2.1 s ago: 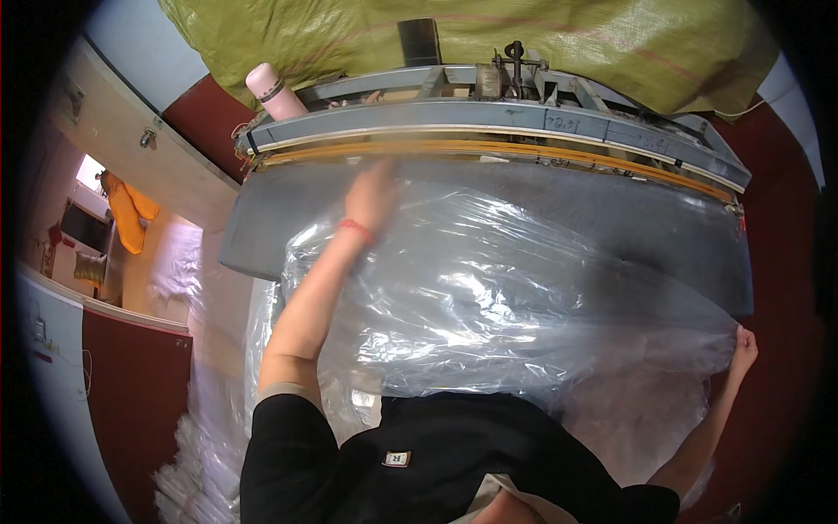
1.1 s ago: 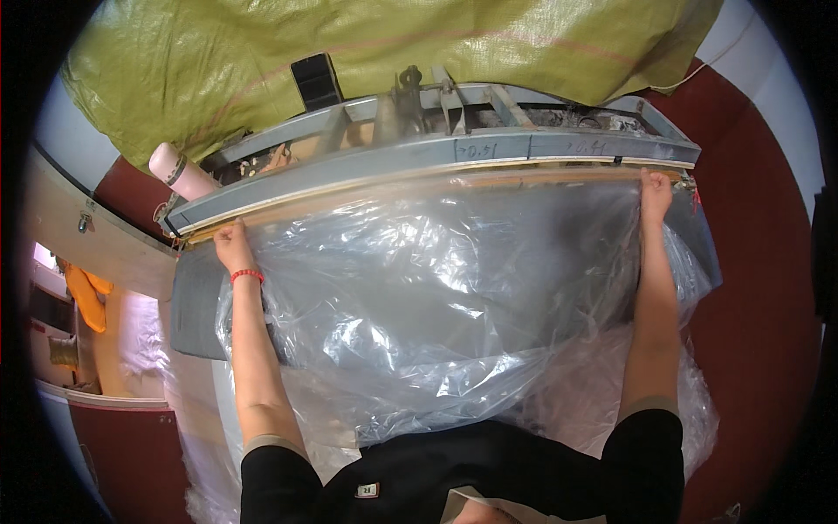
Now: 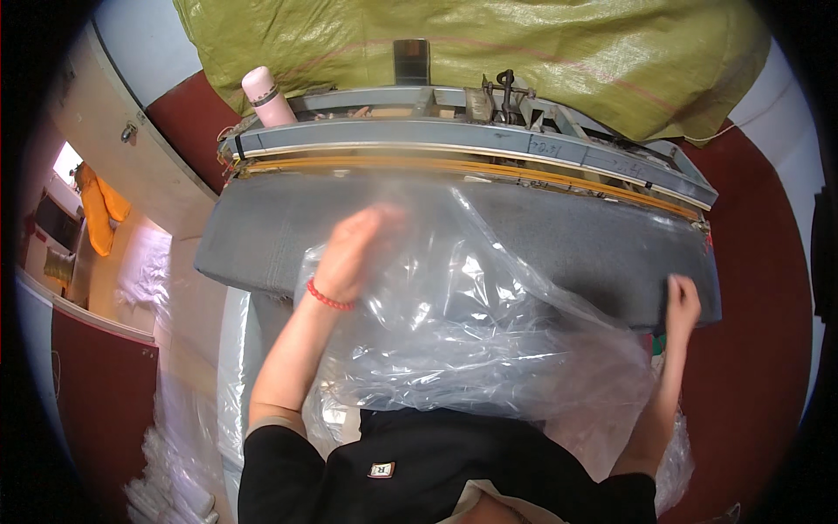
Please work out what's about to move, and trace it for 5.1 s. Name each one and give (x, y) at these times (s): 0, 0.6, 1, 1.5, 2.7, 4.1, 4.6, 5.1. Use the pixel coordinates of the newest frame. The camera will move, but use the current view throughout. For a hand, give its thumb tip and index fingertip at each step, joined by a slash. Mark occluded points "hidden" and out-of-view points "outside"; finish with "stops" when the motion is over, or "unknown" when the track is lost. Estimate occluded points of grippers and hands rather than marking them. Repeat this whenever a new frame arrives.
clear plastic sheet: (471, 321) (464, 317) (441, 295) (423, 289) (520, 328) (470, 291) (476, 307) (504, 314)
left hand: (378, 211)/(399, 215) (390, 275)/(395, 250) (175, 245)/(161, 267) (218, 256)/(212, 259) (560, 354)/(560, 345) (303, 269)/(301, 234) (356, 240)/(356, 219) (342, 196)/(342, 197)
right hand: (676, 280)/(675, 281) (613, 227)/(605, 232) (734, 246)/(725, 253) (709, 271)/(711, 278) (704, 263)/(703, 273) (704, 263)/(704, 270) (715, 271)/(711, 274) (739, 271)/(734, 267)

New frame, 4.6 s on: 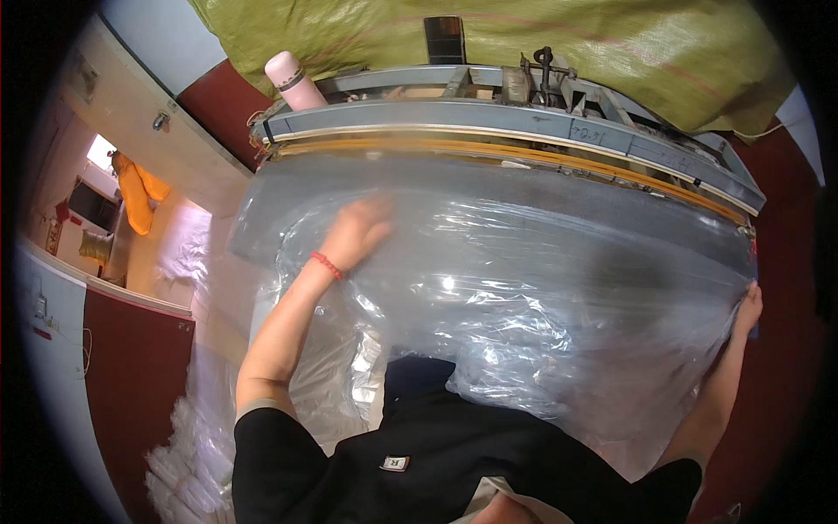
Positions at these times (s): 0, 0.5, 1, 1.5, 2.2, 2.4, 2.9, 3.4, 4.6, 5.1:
clear plastic sheet: (511, 301) (538, 311) (535, 266) (528, 269) (486, 286) (524, 317) (527, 328) (514, 297) (507, 297) (522, 286)
left hand: (388, 226)/(389, 204) (375, 180)/(375, 181) (334, 144)/(334, 152) (324, 147)/(323, 149) (295, 240)/(289, 224) (301, 272)/(301, 254) (360, 300)/(371, 299) (331, 217)/(325, 196) (333, 202)/(328, 198) (348, 167)/(341, 166)
right hand: (756, 284)/(752, 287) (779, 289)/(774, 283) (722, 208)/(720, 213) (734, 218)/(739, 219) (657, 219)/(656, 222) (715, 270)/(714, 270) (728, 279)/(726, 280) (724, 281)/(723, 284) stops

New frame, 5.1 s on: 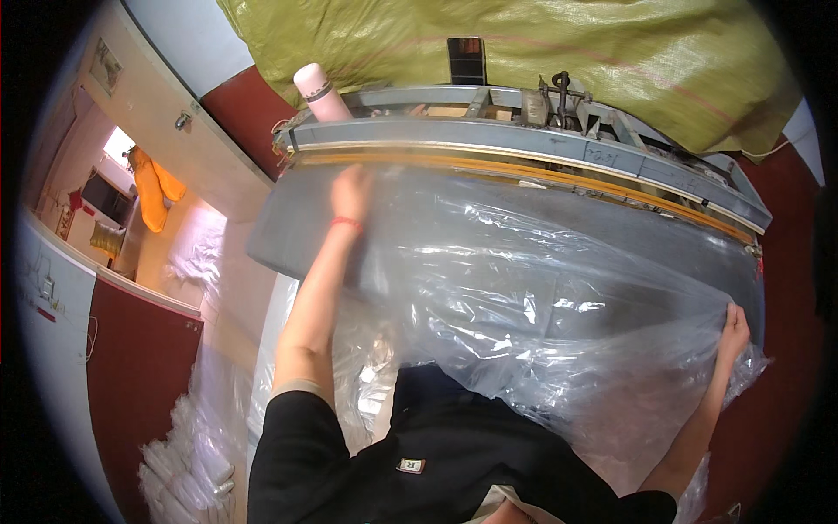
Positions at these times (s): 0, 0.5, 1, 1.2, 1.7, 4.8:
clear plastic sheet: (537, 301) (548, 333) (559, 301) (554, 281) (554, 269) (420, 385)
left hand: (374, 177)/(367, 177) (408, 193)/(398, 192) (375, 157)/(376, 160) (350, 160)/(349, 166) (342, 157)/(344, 163) (317, 327)/(319, 321)
right hand: (735, 307)/(735, 309) (742, 368)/(738, 366) (758, 282)/(754, 283) (731, 238)/(731, 241) (732, 230)/(733, 236) (261, 375)/(269, 353)

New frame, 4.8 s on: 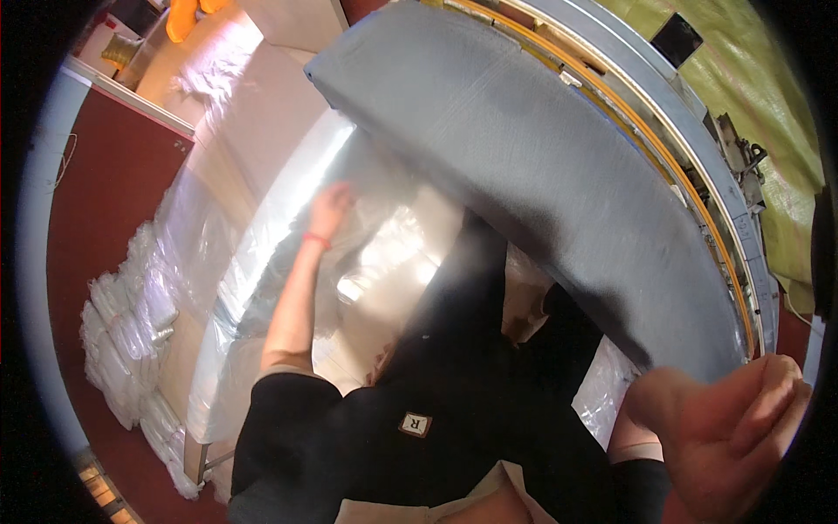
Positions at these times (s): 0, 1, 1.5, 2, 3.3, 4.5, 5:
clear plastic sheet: (281, 229) (280, 212) (338, 228) (485, 284) (621, 279) (527, 216) (529, 187)
clear plastic sheet: hidden hidden hidden hidden hidden (296, 201) (250, 277)
left hand: (349, 194)/(354, 188) (245, 178)/(243, 177) (557, 291)/(578, 295) (447, 252)/(453, 247) (459, 56)/(438, 30) (272, 156)/(260, 146) (225, 352)/(223, 355)
right hand: (706, 507)/(743, 476) (568, 218)/(566, 212) (558, 374)/(553, 352) (713, 458)/(714, 452) (760, 389)/(769, 383) (736, 377)/(742, 373) (752, 324)/(766, 324)

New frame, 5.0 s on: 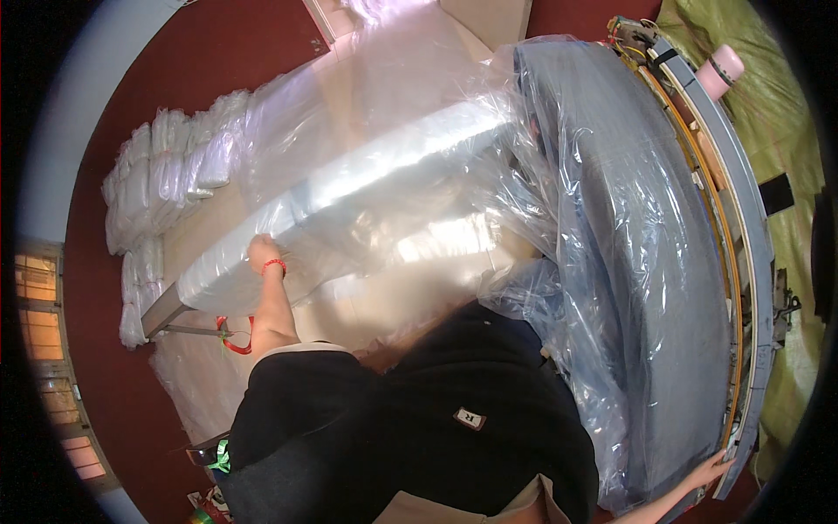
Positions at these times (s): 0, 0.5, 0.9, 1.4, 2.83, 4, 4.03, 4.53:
clear plastic sheet: (602, 249) (617, 260) (649, 406) (649, 406) (649, 406) (643, 368) (640, 358) (593, 291)
clear plastic sheet: (334, 183) (391, 184) (625, 300) (671, 362) (638, 411) (632, 379) (628, 372) (618, 306)
left hand: (267, 235)/(262, 237) (439, 117)/(444, 122) (778, 300)/(786, 311) (765, 377)/(768, 389) (676, 247)/(677, 247) (648, 233)/(656, 240) (634, 225)/(643, 235) (651, 46)/(665, 42)
right hand: (726, 451)/(735, 458) (740, 386)/(751, 374) (674, 417)/(682, 374) (704, 423)/(714, 394) (646, 522)/outside (669, 501)/(666, 505) (670, 502)/(666, 506) (656, 523)/outside

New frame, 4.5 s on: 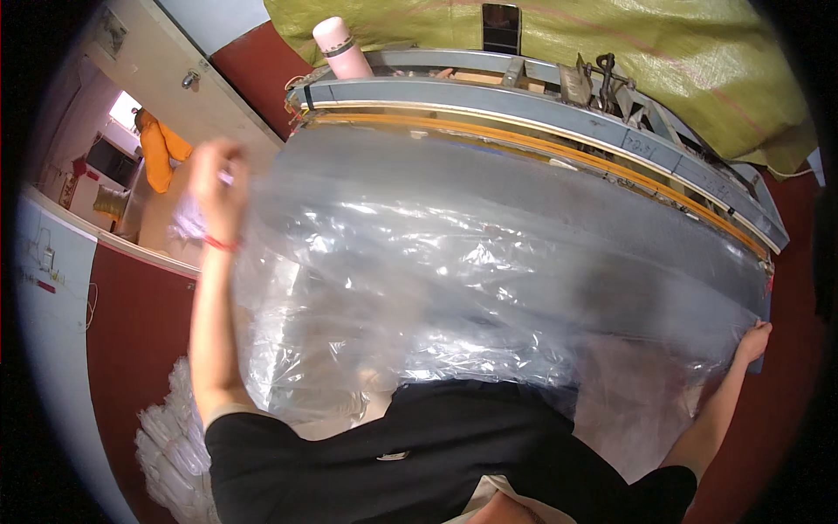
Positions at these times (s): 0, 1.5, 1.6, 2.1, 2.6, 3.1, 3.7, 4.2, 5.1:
clear plastic sheet: (491, 269) (513, 283) (509, 283) (533, 261) (531, 269) (521, 273) (461, 265) (463, 275) (475, 291)
clear plastic sheet: (465, 288) (500, 290) (504, 290) (561, 261) (564, 261) (521, 273) (429, 268) (445, 279) (469, 291)
left hand: (241, 161)/(239, 149) (369, 165)/(368, 161) (362, 155)/(362, 153) (331, 123)/(333, 129) (324, 123)/(329, 125) (339, 135)/(340, 134) (322, 173)/(313, 150) (389, 184)/(386, 181) (353, 215)/(351, 195)
right hand: (762, 320)/(763, 325) (776, 355)/(776, 353) (776, 350)/(776, 347) (755, 248)/(753, 251) (762, 251)/(759, 252) (774, 284)/(771, 282) (421, 152)/(428, 133) (493, 171)/(497, 172) (767, 347)/(766, 349)

